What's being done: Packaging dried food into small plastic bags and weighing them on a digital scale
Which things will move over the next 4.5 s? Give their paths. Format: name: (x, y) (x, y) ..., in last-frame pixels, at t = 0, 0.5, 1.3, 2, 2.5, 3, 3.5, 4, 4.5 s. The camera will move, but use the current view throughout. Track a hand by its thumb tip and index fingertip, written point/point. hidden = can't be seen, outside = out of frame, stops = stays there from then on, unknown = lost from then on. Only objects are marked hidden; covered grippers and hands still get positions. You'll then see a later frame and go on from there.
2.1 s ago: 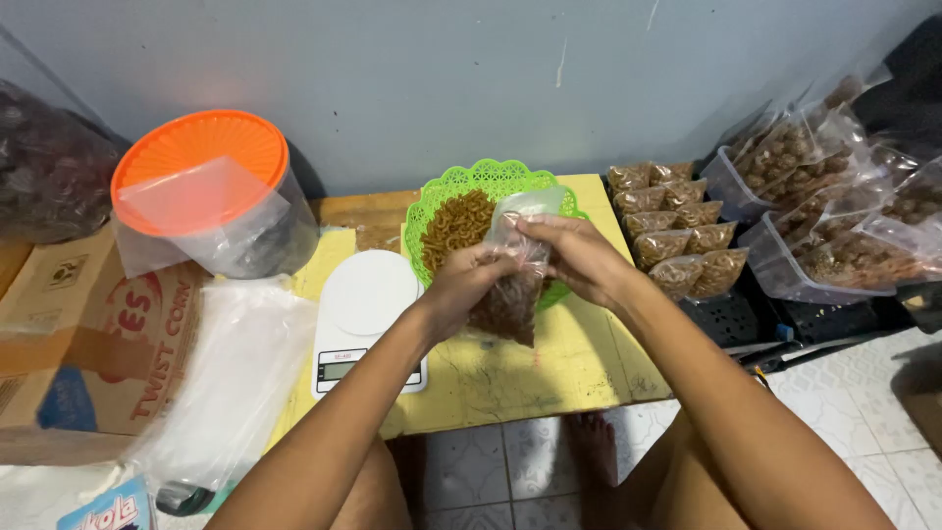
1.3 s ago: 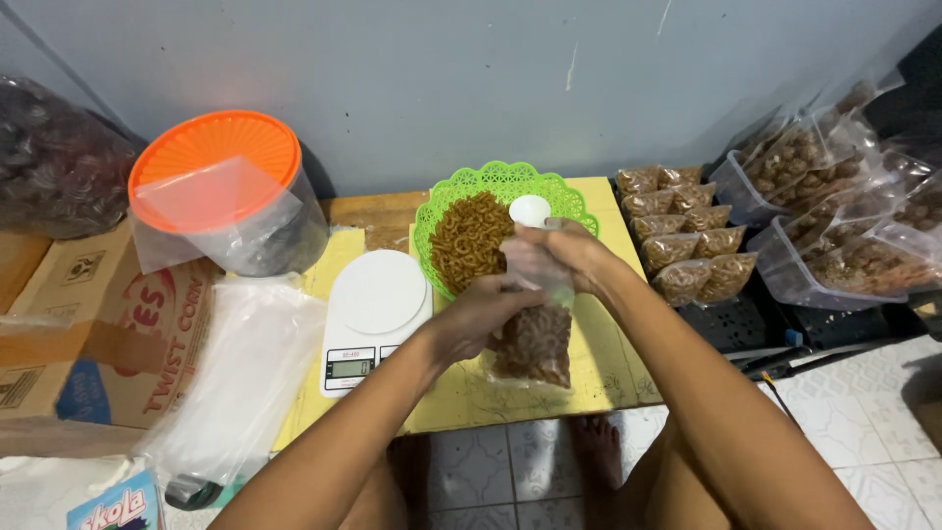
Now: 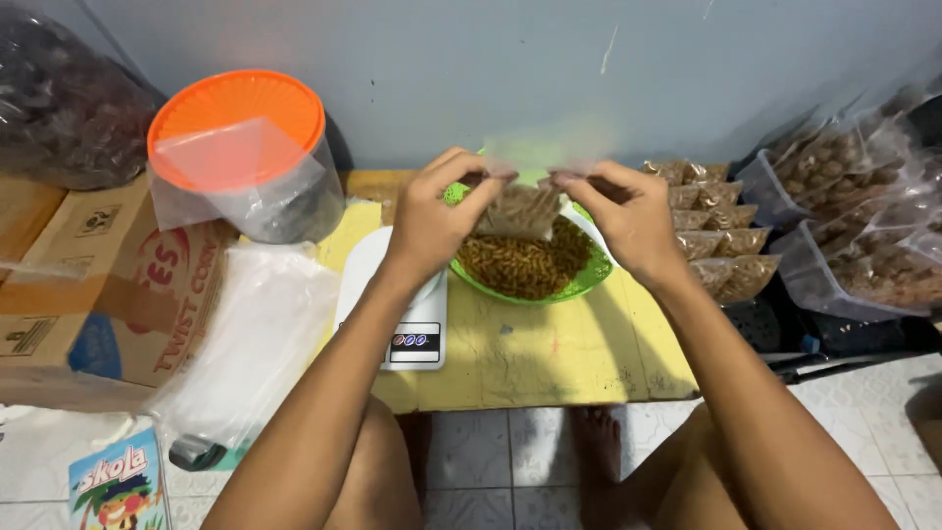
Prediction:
small clear bag of dried food: (523, 199) (532, 190) (526, 224) (514, 213) (509, 197) (499, 202) (512, 191) (531, 205) (502, 223)
left hand: (508, 180)/(502, 176) (515, 163)/(506, 166) (506, 209)/(509, 190) (505, 192)/(507, 197) (498, 159)/(481, 174) (497, 166)/(496, 186) (518, 161)/(507, 164) (506, 149)/(521, 145) (495, 185)/(484, 158)
right hand: (556, 181)/(553, 177) (561, 164)/(567, 155) (536, 241)/(532, 227) (530, 199)/(526, 201) (532, 176)/(521, 194) (512, 195)/(502, 213) (532, 175)/(534, 188) (559, 151)/(533, 182) (529, 168)/(518, 210)

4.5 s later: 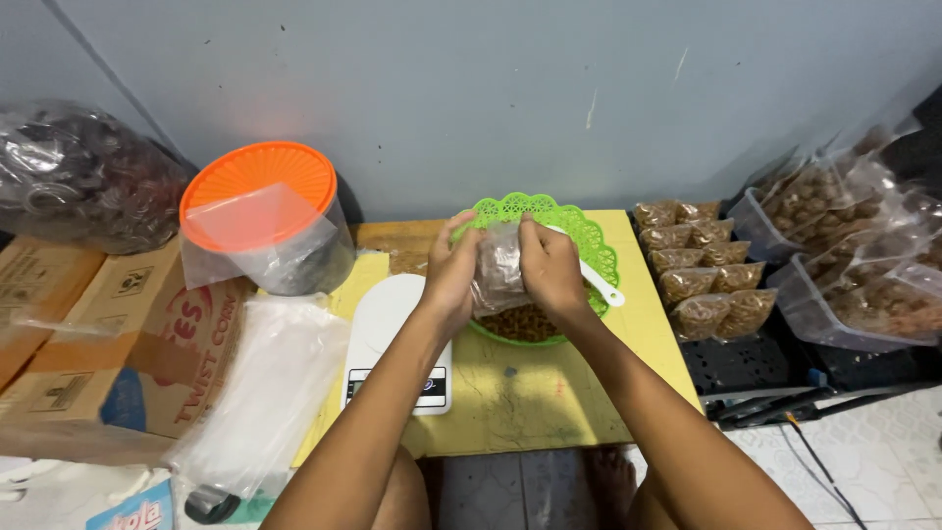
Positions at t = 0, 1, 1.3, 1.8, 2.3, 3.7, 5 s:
small clear bag of dried food: (500, 269) (435, 298) (421, 293) (409, 295) (397, 312) (397, 312) (387, 282)
left hand: (491, 236)/(481, 211) (456, 322)/(455, 283) (427, 296)/(419, 278) (403, 311)/(403, 289) (397, 303)/(390, 286) (358, 281)/(364, 269) (416, 262)/(382, 251)
right hand: (522, 219)/(515, 257) (433, 249)/(452, 230) (450, 216)/(453, 214) (469, 233)/(481, 217) (504, 221)/(515, 207) (513, 227)/(524, 216) (520, 277)/(525, 271)

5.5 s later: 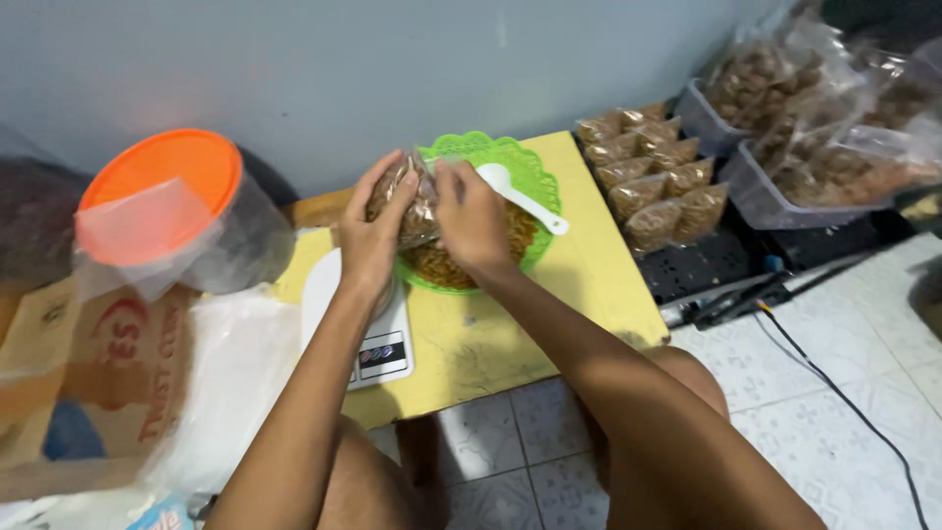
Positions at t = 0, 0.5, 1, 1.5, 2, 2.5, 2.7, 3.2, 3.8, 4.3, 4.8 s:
small clear bag of dried food: (409, 202) (453, 183) (500, 155) (621, 141) (698, 168) (687, 157) (701, 154) (690, 159) (681, 245) (664, 255) (667, 262)
left hand: (421, 171)/(400, 150) (473, 182)/(455, 148) (516, 165)/(475, 137) (634, 139)/(594, 126) (750, 169)/(661, 156) (721, 159)/(645, 139) (723, 167)/(667, 128) (710, 173)/(660, 138) (687, 244)/(686, 201) (661, 268)/(667, 232) (672, 273)/(678, 217)
right hand: (434, 166)/(434, 181) (484, 144)/(492, 161) (545, 138)/(547, 135) (659, 119)/(665, 139) (740, 158)/(767, 151) (728, 151)/(735, 157) (730, 155)/(742, 154) (731, 155)/(725, 156) (714, 190)/(691, 218) (663, 231)/(645, 246) (691, 230)/(685, 255)

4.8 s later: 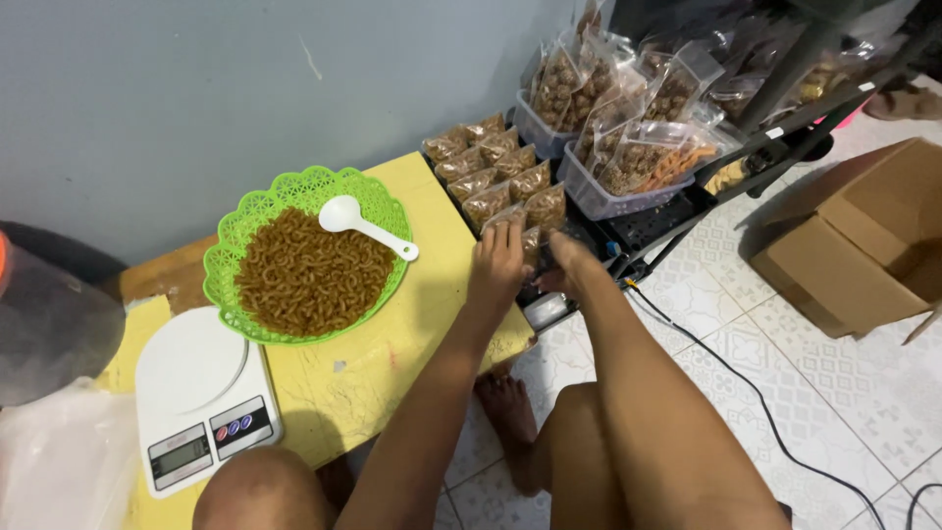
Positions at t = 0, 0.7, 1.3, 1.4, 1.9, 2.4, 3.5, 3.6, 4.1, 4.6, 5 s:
small clear bag of dried food: (527, 265) (510, 275) stops
empty clear plastic bag: hidden hidden hidden hidden (80, 489) (73, 397) (212, 318) (222, 239) (219, 215) (207, 234) (197, 202)
left hand: (531, 276)/(520, 224) (358, 246)/(383, 205) (73, 456)/(40, 438) (72, 482)/(46, 461) outside (81, 412)/(86, 393) (96, 234)/(219, 224) (34, 249)/(94, 227) (247, 220)/(235, 203) (223, 228)/(208, 210) (200, 228)/(203, 216)
right hand: (546, 231)/(550, 253) (454, 178)/(464, 183) (325, 211)/(330, 211) (313, 215)/(319, 216) (286, 245)/(290, 240) (226, 277)/(225, 274) (298, 239)/(296, 236) (312, 192)/(312, 177) (258, 217)/(266, 208) (234, 234)/(230, 229) (230, 228)/(226, 230)

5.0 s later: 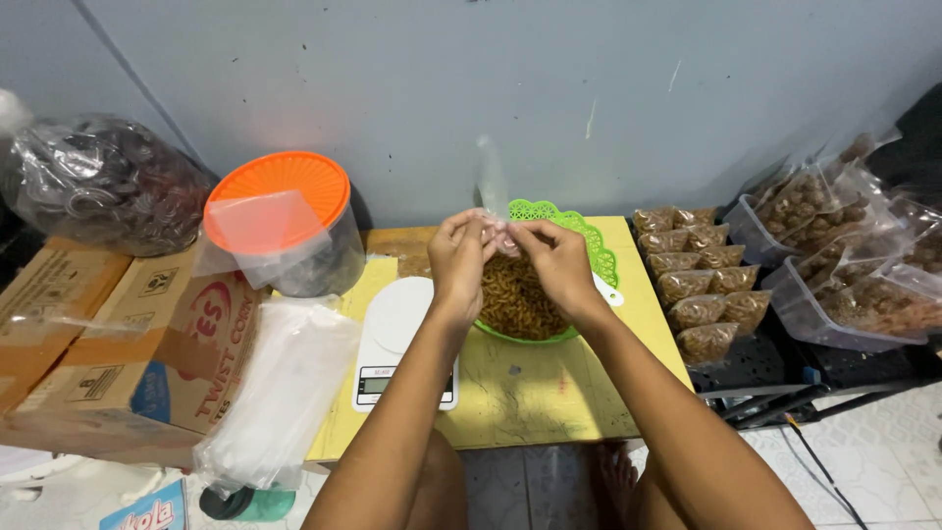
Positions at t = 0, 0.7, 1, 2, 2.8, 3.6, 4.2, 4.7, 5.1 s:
empty clear plastic bag: (493, 199) (498, 231) (506, 238) (508, 239) (536, 247) (530, 253) (524, 290) (571, 317) (531, 318)
left hand: (486, 217)/(481, 209) (493, 212)/(506, 232) (517, 219)/(516, 251) (509, 240)/(515, 245) (506, 238)/(511, 196) (530, 255)/(524, 242) (541, 272)/(542, 272) (552, 316)/(551, 319) (544, 302)/(544, 299)
right hand: (511, 225)/(506, 225) (516, 223)/(513, 231) (528, 217)/(529, 228) (521, 209)/(508, 229) (542, 208)/(548, 248) (564, 220)/(551, 241) (563, 234)/(543, 247) (581, 282)/(567, 291) (567, 235)/(554, 238)

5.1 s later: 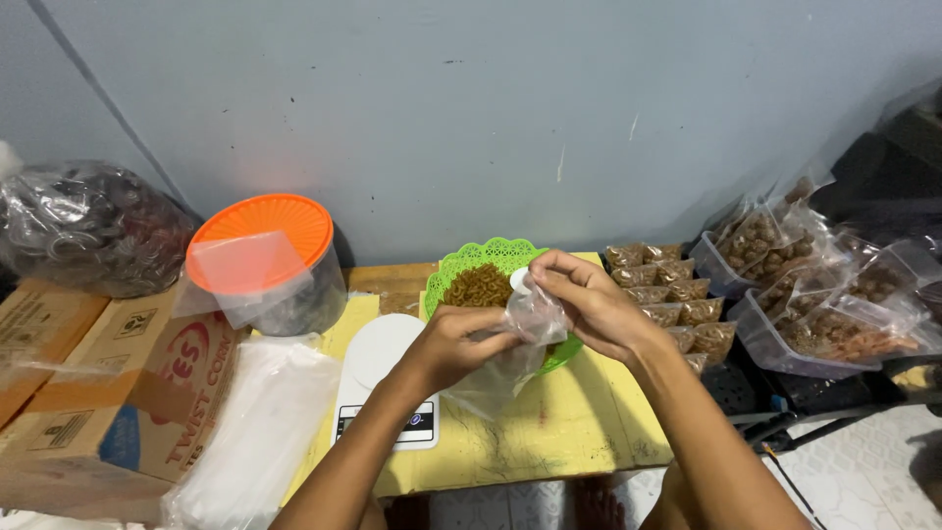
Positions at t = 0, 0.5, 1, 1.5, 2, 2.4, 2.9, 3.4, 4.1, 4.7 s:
empty clear plastic bag: (508, 353) (509, 358) (505, 336) (501, 339) (510, 339) (497, 340) (512, 332) (496, 320) (508, 313) (509, 354)
left hand: (520, 337)/(519, 335) (528, 327)/(524, 336) (521, 329)/(514, 333) (508, 316)/(514, 311) (512, 309)/(510, 304) (518, 311)/(509, 298) (533, 323)/(522, 319) (505, 272)/(500, 282) (528, 318)/(518, 299) (545, 343)/(534, 327)
right hand: (540, 273)/(528, 276) (517, 301)/(506, 307) (531, 281)/(529, 311) (526, 298)/(513, 304) (527, 283)/(520, 294) (520, 285)/(518, 302) (523, 314)/(513, 325) (508, 286)/(504, 279) (531, 290)/(517, 308) (537, 295)/(544, 354)

